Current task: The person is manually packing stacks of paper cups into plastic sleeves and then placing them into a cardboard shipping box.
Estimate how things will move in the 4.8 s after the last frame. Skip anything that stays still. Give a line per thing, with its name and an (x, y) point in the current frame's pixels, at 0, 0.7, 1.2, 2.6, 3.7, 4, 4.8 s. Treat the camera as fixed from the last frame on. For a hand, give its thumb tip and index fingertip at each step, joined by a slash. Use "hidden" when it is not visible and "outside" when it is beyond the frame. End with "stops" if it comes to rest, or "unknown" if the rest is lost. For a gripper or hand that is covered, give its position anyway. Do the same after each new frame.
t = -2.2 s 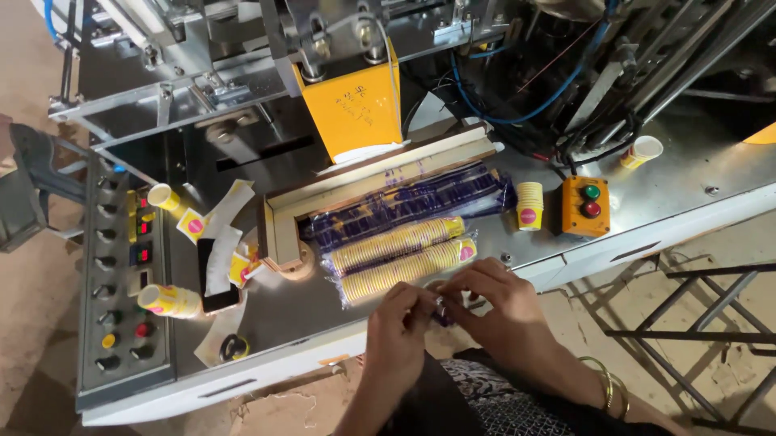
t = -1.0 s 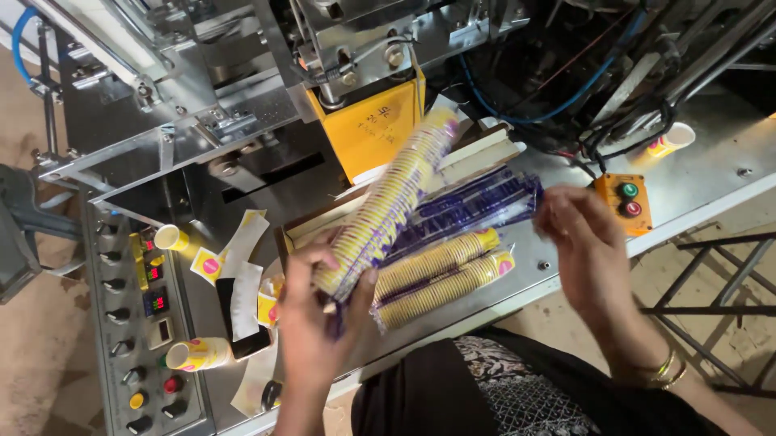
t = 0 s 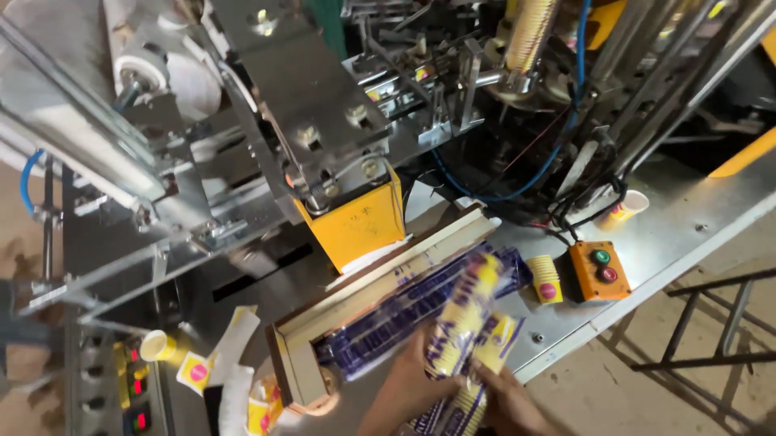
plastic-wrapped stack of yellow cups: (463, 315) outside outside outside outside outside outside
pair of plastic-wrapped yellow cup stacks: (483, 369) outside outside outside outside outside outside
left hand: (465, 387)/(432, 329) outside outside outside outside outside outside
right hand: (478, 362)/(466, 353) outside/(343, 417) outside outside outside outside outside

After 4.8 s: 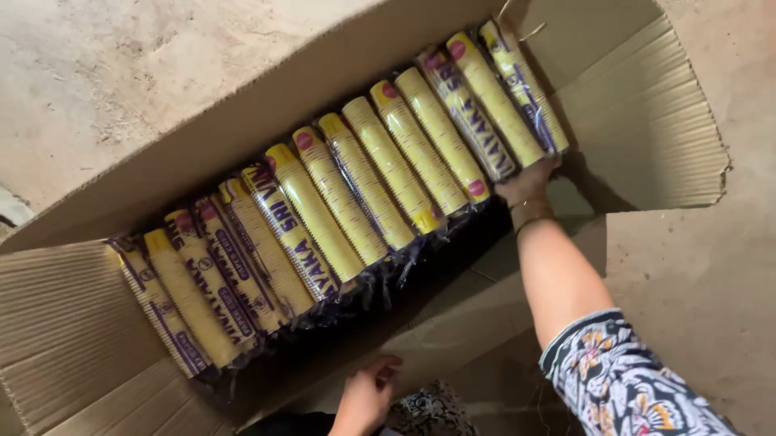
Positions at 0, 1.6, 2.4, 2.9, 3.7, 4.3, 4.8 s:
left hand: (394, 377)/(397, 361) outside outside outside outside outside outside

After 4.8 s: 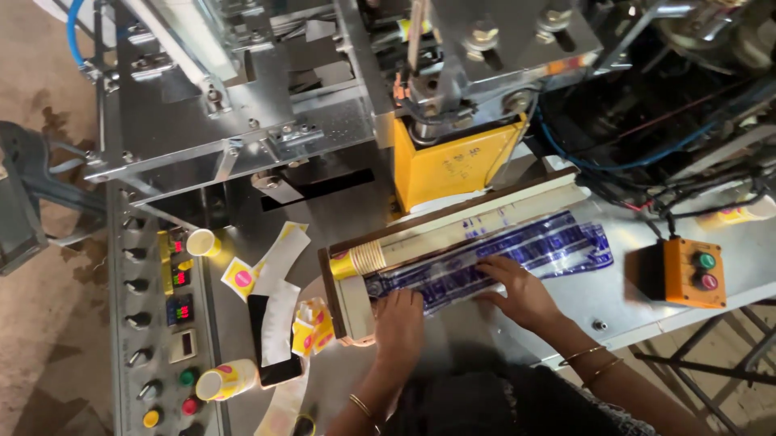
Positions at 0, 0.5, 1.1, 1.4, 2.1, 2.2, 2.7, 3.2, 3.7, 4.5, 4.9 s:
clear plastic sleeve with blue print: (467, 274) (465, 274) (462, 294) (465, 299) (501, 294) (506, 297) (499, 297) (491, 283) (496, 291) (528, 298) (520, 317)
left hand: (417, 307)/(417, 295) (432, 287)/(431, 281) (400, 305)/(396, 291) (396, 294)/(397, 294) (425, 292)/(418, 304) (437, 293)/(429, 304) (387, 293)/(377, 290) (383, 306)/(366, 296) (384, 309)/(372, 298) (615, 320)/(609, 301) (594, 323)/(588, 299)
right hand: (480, 296)/(480, 264) (481, 264)/(477, 258) (477, 278)/(485, 272) (494, 265)/(490, 264) (552, 262)/(551, 272) (561, 266)/(561, 281) (603, 279)/(593, 275) (614, 236)/(608, 251) (609, 270)/(600, 273) (569, 297)/(570, 301) (579, 309)/(588, 297)

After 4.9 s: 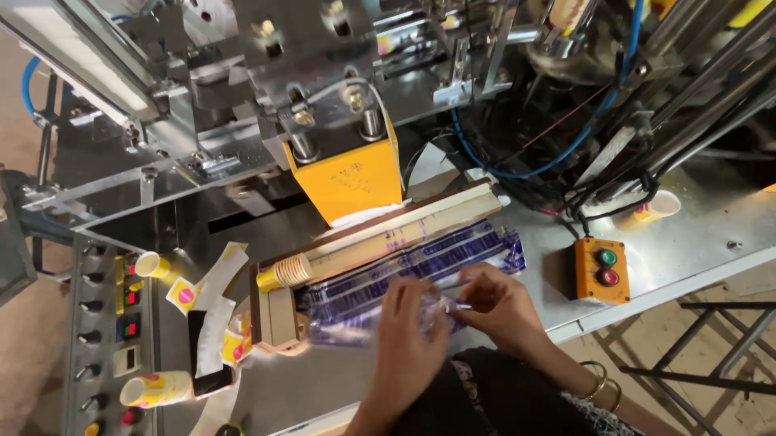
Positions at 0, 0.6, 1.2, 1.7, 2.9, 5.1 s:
clear plastic sleeve with blue print: (388, 315) (392, 324) (443, 320) (448, 282) (451, 281) (422, 321)
left hand: (439, 314)/(432, 292) (441, 305)/(437, 295) (437, 289)/(430, 286) (428, 296)/(431, 264) (398, 282)/(394, 281) (576, 29)/outside
right hand: (454, 307)/(461, 296) (447, 300)/(450, 290) (456, 314)/(464, 309) (472, 295)/(480, 283) (473, 319)/(472, 324) (721, 98)/(720, 81)

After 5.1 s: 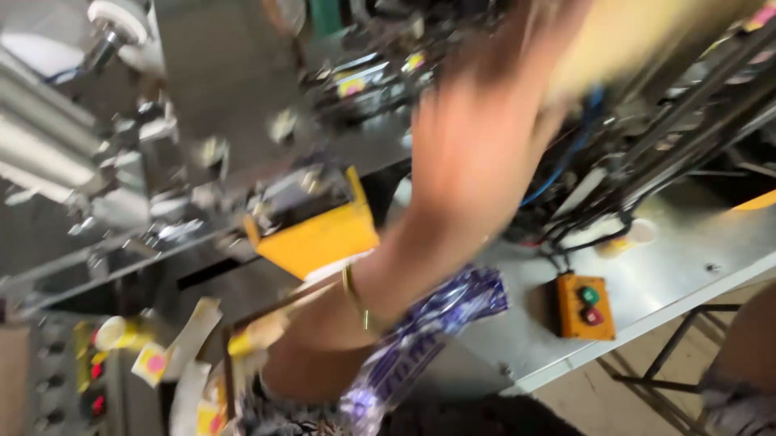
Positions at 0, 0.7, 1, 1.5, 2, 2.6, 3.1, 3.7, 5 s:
clear plastic sleeve with blue print: (406, 351) (406, 351) (406, 351) (406, 351) (406, 351) (406, 351) (406, 351) (429, 375) (428, 354)
long stack of yellow paper cups: (624, 36) (335, 298) (332, 294) (324, 303) (326, 298) (313, 312) stops
few nested yellow paper cups: hidden hidden hidden hidden hidden (383, 275) (420, 345) (506, 319) hidden
left hand: (551, 98)/(563, 25) (317, 313)/(322, 287) (315, 308)/(318, 284) (242, 379)/(231, 357) (343, 306)/(332, 288) (379, 294)/(365, 266) (360, 328)/(348, 305) (357, 386)/(353, 366) (360, 414)/(357, 382)
right hand: (710, 155)/(708, 136) (394, 277)/(402, 259) (401, 269)/(406, 255) (390, 278)/(394, 272) (384, 286)/(384, 256) (389, 288)/(380, 258) (430, 362)/(421, 328) (494, 334)/(514, 308) (480, 329)/(481, 328)

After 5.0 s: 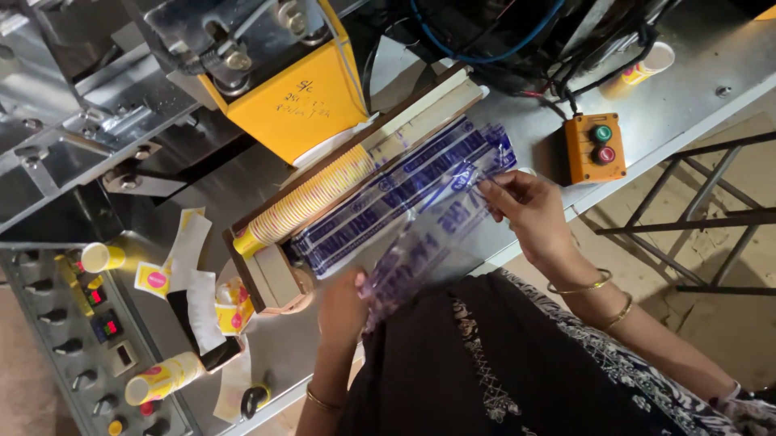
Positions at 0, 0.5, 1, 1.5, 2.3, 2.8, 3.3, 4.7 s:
clear plastic sleeve with blue print: (430, 236) (413, 222) (417, 216) (424, 225) (436, 218) (436, 218) (374, 262) (384, 182)
long stack of yellow paper cups: (309, 200) (309, 200) (309, 200) (309, 200) (303, 213) (311, 206) (294, 272) (445, 353)
left hand: (372, 299)/(364, 271) (355, 287)/(354, 262) (367, 259)/(346, 240) (407, 266)/(379, 228) (253, 265)/(234, 238) (247, 252)/(235, 230) (238, 217)/(236, 192) (421, 330)/(369, 253)
right hand: (484, 189)/(485, 190) (480, 183)/(506, 151) (423, 239)/(412, 217) (442, 228)/(430, 227) (393, 187)/(389, 190) (376, 182)/(380, 194) (379, 370)/(384, 354) (424, 255)/(394, 258)

